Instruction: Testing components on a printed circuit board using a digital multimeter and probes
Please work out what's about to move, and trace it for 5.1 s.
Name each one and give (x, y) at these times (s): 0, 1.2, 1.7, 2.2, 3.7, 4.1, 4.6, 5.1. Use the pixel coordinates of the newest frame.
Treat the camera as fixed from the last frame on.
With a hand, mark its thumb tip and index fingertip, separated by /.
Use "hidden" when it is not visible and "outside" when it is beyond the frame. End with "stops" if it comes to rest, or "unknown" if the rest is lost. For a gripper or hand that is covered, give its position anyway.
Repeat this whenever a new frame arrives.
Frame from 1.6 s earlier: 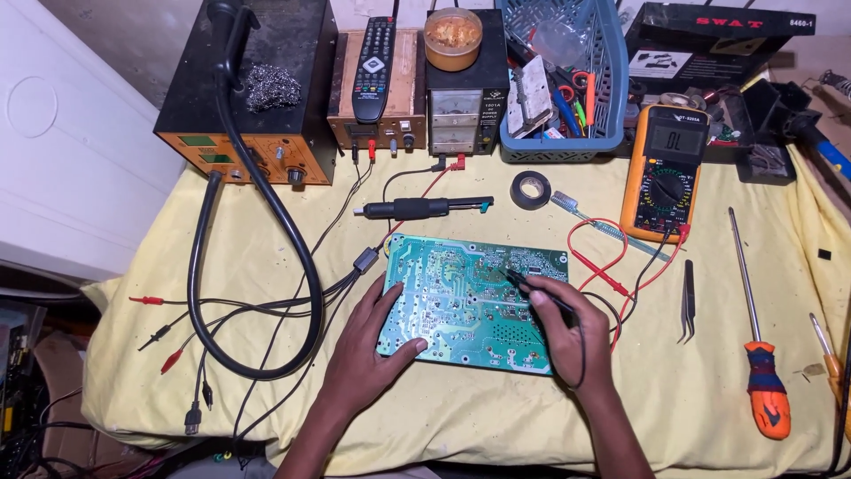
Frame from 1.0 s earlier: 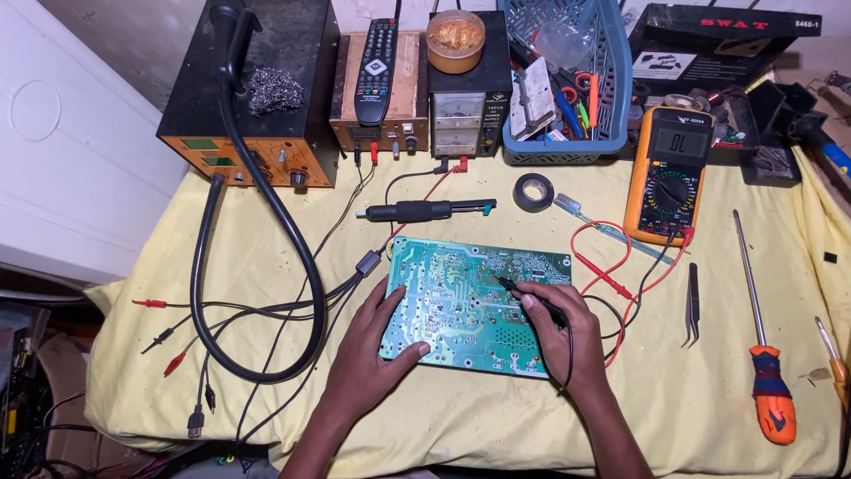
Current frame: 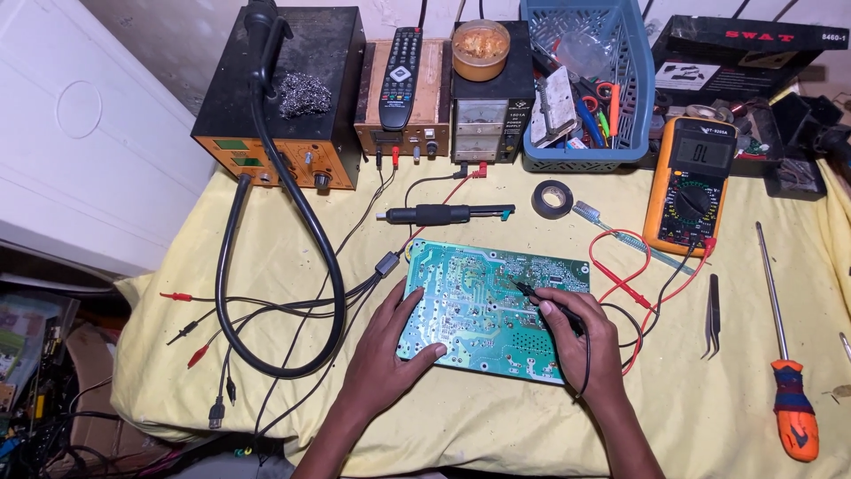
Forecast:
black multimeter probe: (545, 303) (551, 259) (541, 284) (541, 283) (541, 286) (541, 286) (591, 265) (598, 264)
left hand: (442, 347)/(421, 289) (474, 276)/(466, 242) (473, 277)/(469, 245) (472, 275)/(469, 245) (474, 275)/(469, 245) (473, 277)/(469, 245) (444, 273)/(425, 234) (437, 289)/(409, 256)
right hand: (545, 307)/(538, 292) (543, 275)/(534, 248) (537, 279)/(520, 276) (538, 280)/(523, 280) (536, 284)/(523, 281) (536, 286)/(523, 284) (585, 277)/(575, 250) (596, 281)/(588, 249)

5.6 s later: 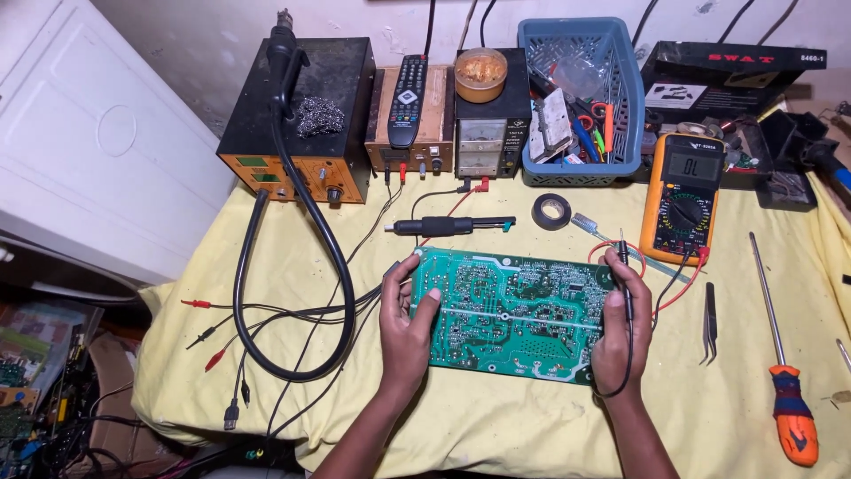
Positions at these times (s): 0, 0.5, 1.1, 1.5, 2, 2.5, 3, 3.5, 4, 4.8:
green and beige circuit board: (509, 315) (510, 314) (508, 315) (517, 328) (526, 330) (524, 324) (525, 326) (526, 330) stops
black multimeter probe: (625, 270) (625, 270) (621, 272) (636, 283) (696, 295) (702, 305) (703, 306) (700, 307) (695, 304) (693, 304)
left hand: (433, 290)/(419, 258) (434, 293)/(419, 259) (434, 293)/(411, 257) (411, 287)/(412, 278) (353, 296)/(403, 329) (341, 307)/(396, 349) (348, 314)/(399, 356) (351, 315)/(401, 358) stops
right hand: (616, 292)/(612, 261) (617, 296)/(615, 267) (608, 297)/(610, 267) (650, 301)/(634, 280) (737, 319)/(709, 310) (737, 320)/(716, 316) (739, 319)/(716, 317) (738, 321)/(714, 319) (732, 321)/(710, 319) (732, 321)/(706, 321)

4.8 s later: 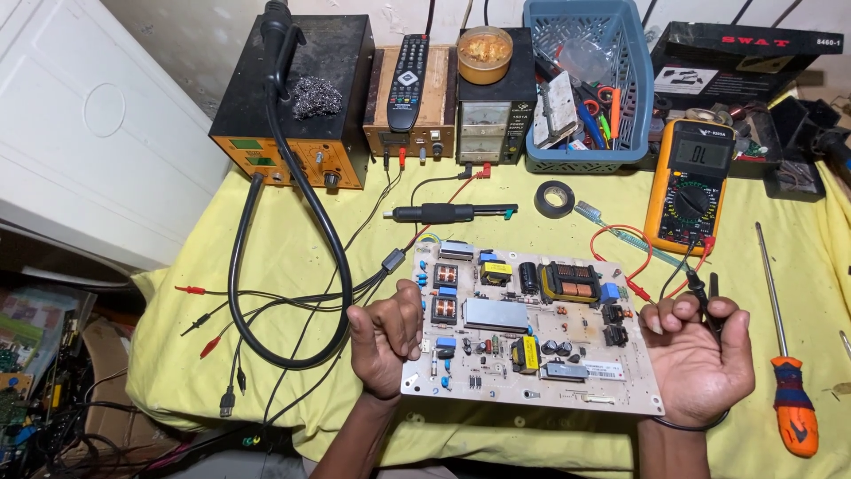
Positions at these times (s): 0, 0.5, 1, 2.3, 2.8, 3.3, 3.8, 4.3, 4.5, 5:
green and beige circuit board: (527, 326) (525, 325) (535, 328) (534, 307) (517, 290) (513, 282) stops
black multimeter probe: (699, 297) (696, 293) (704, 289) (655, 254) (648, 268) (630, 257) (624, 260) (627, 268) (629, 270) (609, 274)
left hand: (354, 308)/(402, 351) (355, 302)/(402, 349) (383, 308)/(415, 350) (431, 261)/(426, 275) (427, 254)/(423, 231) (431, 254)/(412, 216) (435, 251)/(410, 213) (443, 245)/(419, 210) (444, 245)/(421, 211) (447, 249)/(428, 216)
right hand: (739, 314)/(713, 313) (735, 311)/(709, 310) (741, 306)/(714, 303) (696, 257)/(659, 246) (645, 269)/(633, 252) (622, 264)/(629, 236) (613, 275)/(624, 241) (612, 288)/(619, 252) (612, 289)/(619, 255) (600, 295)/(596, 261)

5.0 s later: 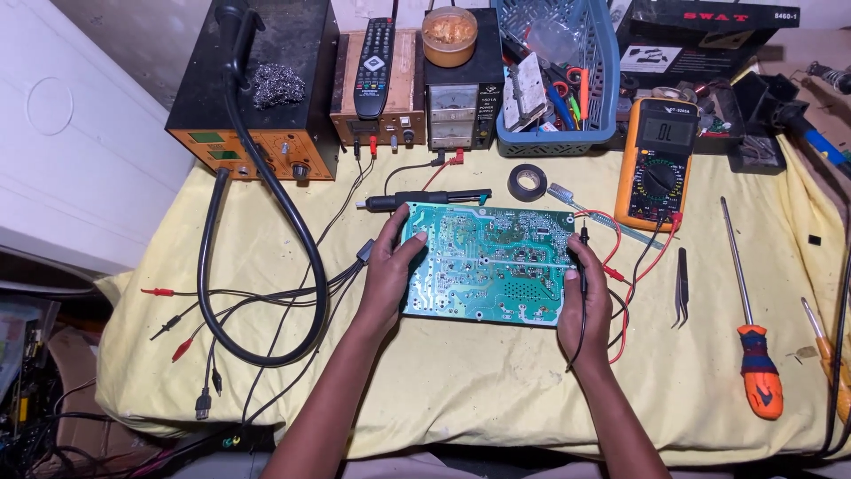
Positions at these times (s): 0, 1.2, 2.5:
black multimeter probe: (582, 254) (593, 262) (604, 265)
left hand: (423, 237)/(403, 204) (430, 321)/(401, 263) (427, 318)/(401, 267)
right hand: (575, 274)/(570, 241) (581, 282)/(579, 253) (659, 279)/(635, 249)

